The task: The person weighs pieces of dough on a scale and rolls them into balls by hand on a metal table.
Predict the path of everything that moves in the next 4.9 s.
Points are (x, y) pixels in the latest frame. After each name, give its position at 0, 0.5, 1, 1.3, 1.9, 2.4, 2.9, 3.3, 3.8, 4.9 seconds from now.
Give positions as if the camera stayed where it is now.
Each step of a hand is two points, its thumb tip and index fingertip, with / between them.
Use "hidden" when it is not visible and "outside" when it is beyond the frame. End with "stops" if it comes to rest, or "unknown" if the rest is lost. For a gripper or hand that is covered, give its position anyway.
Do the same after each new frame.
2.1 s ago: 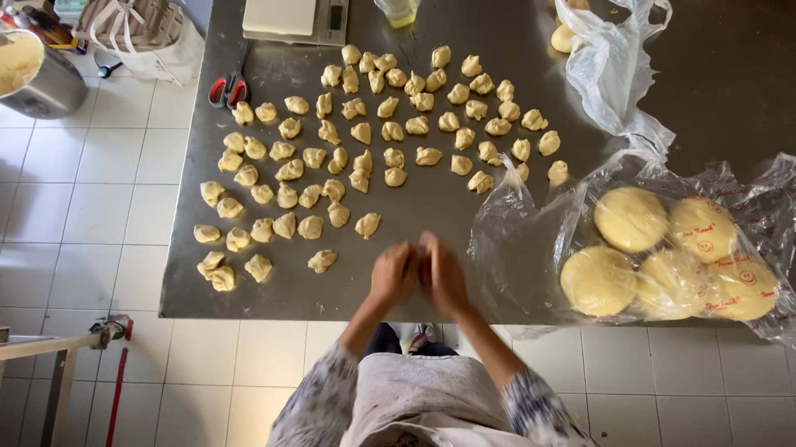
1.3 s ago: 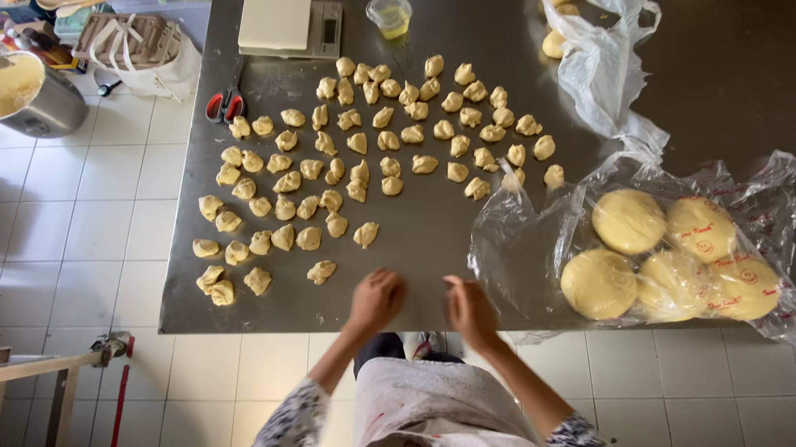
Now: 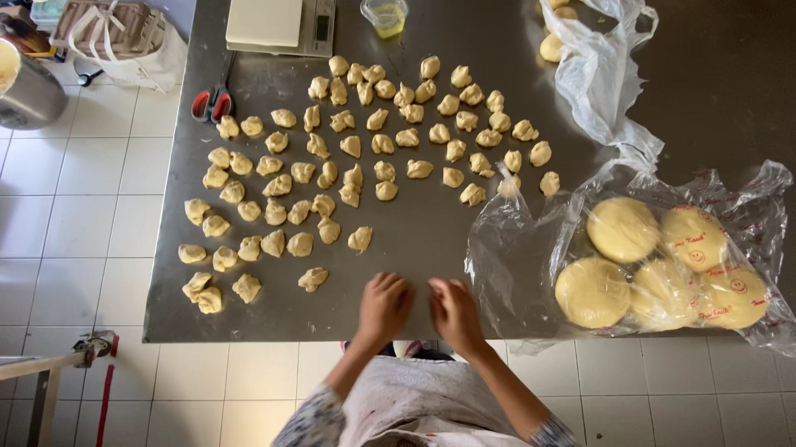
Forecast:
small dough ball: hidden (394, 287) (444, 215) stops
small dough ball: hidden (459, 287) (505, 226) stops
left hand: (410, 288)/(405, 287) (405, 284)/(391, 270) (430, 177)/(429, 159) (415, 294)/(405, 283) (432, 286)/(425, 286) (389, 269)/(383, 273) (423, 269)/(414, 273) (414, 289)/(411, 289) (393, 257)/(390, 259) (407, 250)/(401, 250)
right hand: (434, 298)/(433, 282) (449, 289)/(457, 275) (467, 199)/(475, 180) (461, 286)/(467, 274) (444, 288)/(447, 280) (474, 265)/(475, 266) (444, 266)/(448, 256) (449, 296)/(448, 287) (478, 258)/(477, 248) (461, 245)/(464, 241)

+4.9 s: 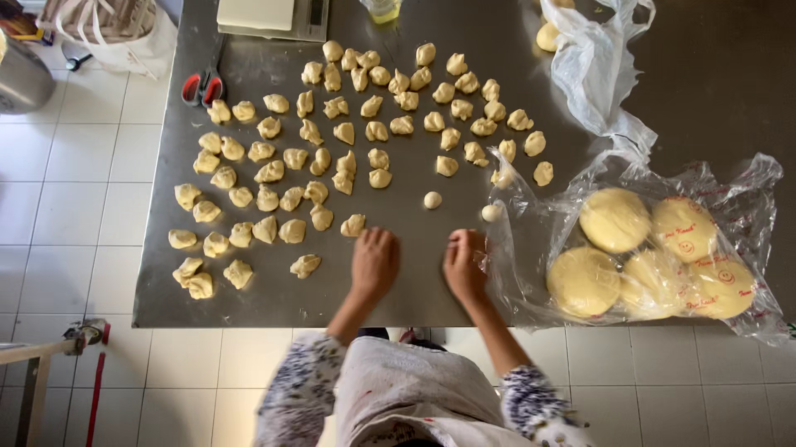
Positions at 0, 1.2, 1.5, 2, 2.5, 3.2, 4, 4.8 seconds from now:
small dough piece: (446, 165) hidden hidden hidden hidden hidden hidden (379, 288)
small dough piece: (502, 178) hidden hidden hidden hidden hidden hidden (458, 304)
left hand: (398, 248)/(392, 248) (412, 285)/(404, 280) (423, 307)/(422, 299) (392, 281)/(387, 281) (411, 258)/(404, 263) (409, 258)/(403, 260) (406, 281)/(404, 279) (395, 294)/(370, 267)
right hand: (452, 242)/(454, 238) (455, 288)/(468, 294) (441, 305)/(441, 295) (469, 273)/(475, 255) (431, 263)/(435, 259) (437, 252)/(440, 248) (436, 312)/(433, 306) (439, 314)/(463, 282)

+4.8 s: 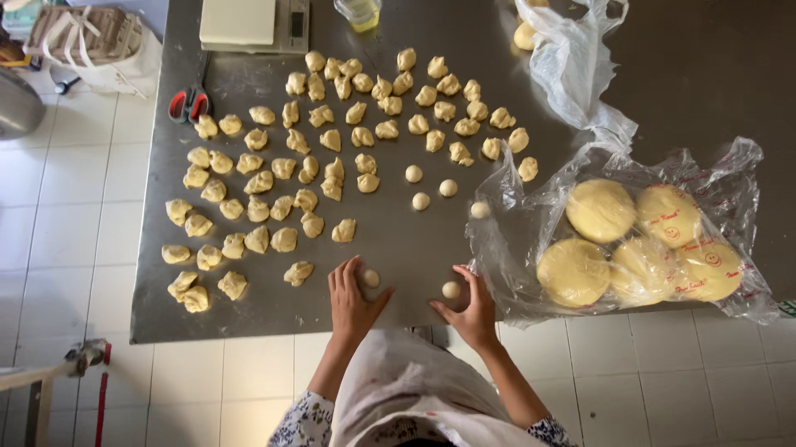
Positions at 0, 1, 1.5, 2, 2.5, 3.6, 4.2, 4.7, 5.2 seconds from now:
small dough piece: (371, 278) (402, 189) (416, 150) stops
small dough piece: (451, 291) (478, 181) stops
small dough piece: (460, 153) hidden hidden hidden hidden hidden hidden (444, 190) (456, 164)
small dough piece: (527, 169) (538, 149) hidden hidden hidden hidden hidden (478, 168) (480, 162)
small dough piece: (491, 148) (491, 148) (491, 148) (491, 148) (491, 148) (491, 148) (491, 148) (491, 148) (517, 134)
left hand: (389, 283)/(363, 257) (445, 173)/(442, 171) (401, 296)/(403, 286) (382, 249)/(375, 251) (411, 287)/(407, 286) (405, 277)/(400, 280) (408, 235)/(399, 245) (448, 200)/(446, 181) (449, 139)/(454, 137)
right hand: (434, 302)/(456, 269) (535, 170)/(541, 158) (436, 285)/(441, 281) (449, 239)/(452, 226) (425, 287)/(424, 275) (440, 294)/(441, 280) (438, 250)/(438, 239) (468, 169)/(483, 158) (520, 135)/(524, 132)

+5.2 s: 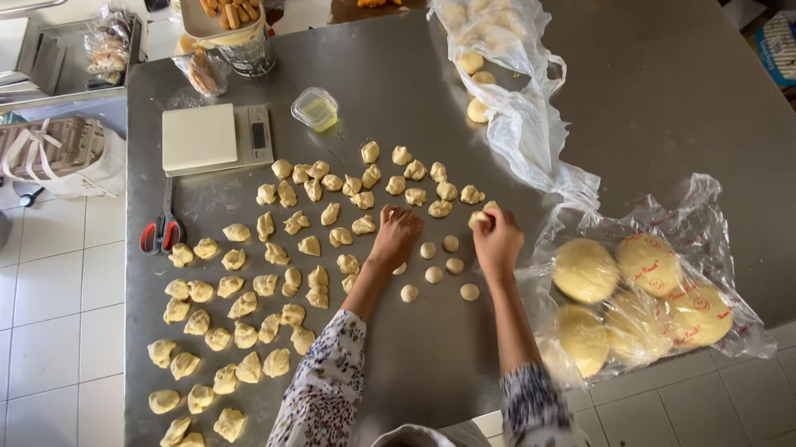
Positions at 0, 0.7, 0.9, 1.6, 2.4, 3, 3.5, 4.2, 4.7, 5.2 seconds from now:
small dough piece: (479, 220) hidden hidden hidden hidden hidden hidden hidden (501, 236) (495, 234)
small dough piece: (491, 209) (491, 209) (491, 209) (491, 209) (491, 209) (491, 209) (491, 209) (491, 209) (491, 209) (496, 193)
left hand: (416, 230)/(420, 227) (388, 402)/(382, 397) (403, 361)/(396, 357) (392, 348)/(388, 355) (396, 364)/(392, 373) (381, 346)/(377, 352) (399, 370)/(395, 376) (395, 363)/(385, 354) (422, 246)/(418, 229) (435, 198)/(429, 197)
right hand: (482, 217)/(485, 213) (451, 371)/(453, 362) (418, 367)/(422, 353) (432, 353)/(426, 342) (413, 364)/(416, 360) (440, 341)/(440, 335) (421, 381)/(421, 376) (431, 372)/(431, 359) (494, 242)/(503, 220) (493, 190)/(498, 185)

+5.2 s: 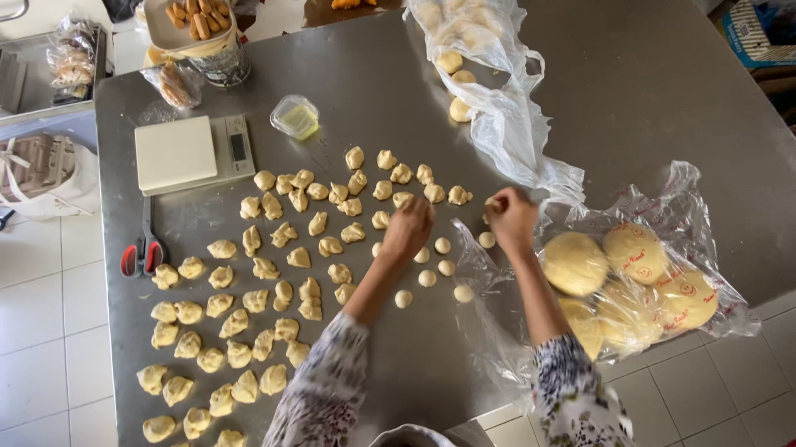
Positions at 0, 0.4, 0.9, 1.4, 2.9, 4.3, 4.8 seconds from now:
left hand: (431, 212)/(426, 210) (392, 384)/(376, 377) (404, 377)/(397, 379) (382, 410)/(381, 412) (378, 386)/(373, 397) (396, 395)/(389, 406) (400, 349)/(394, 358)
right hand: (489, 201)/(494, 196) (421, 370)/(434, 357) (414, 366)/(416, 367) (444, 397)/(442, 392) (469, 375)/(468, 358) (462, 393)/(462, 379) (453, 353)/(451, 341)

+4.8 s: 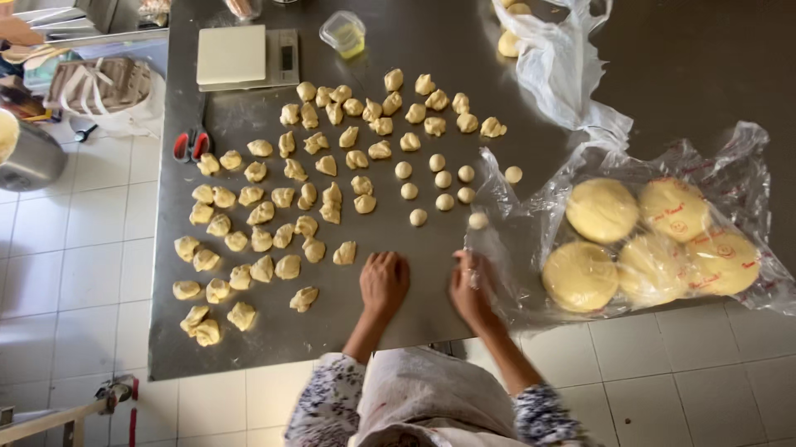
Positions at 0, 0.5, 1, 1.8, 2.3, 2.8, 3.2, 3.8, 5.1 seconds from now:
small dough piece: hidden (419, 254) (457, 158) stops
small dough piece: hidden (458, 298) (475, 246) (499, 171) stops
left hand: (403, 259)/(396, 266) (428, 262)/(418, 244) (446, 147)/(448, 133) (399, 337)/(394, 335) (374, 291)/(370, 295) (407, 284)/(400, 287) (410, 279)/(404, 280) (391, 279)/(385, 283) (408, 293)/(403, 298)
right hand: (453, 278)/(453, 266) (452, 299)/(461, 278) (485, 145)/(487, 132) (433, 329)/(436, 328) (456, 286)/(458, 285) (429, 280)/(429, 270) (423, 285)/(422, 273) (446, 281)/(447, 269) (424, 301)/(424, 281)

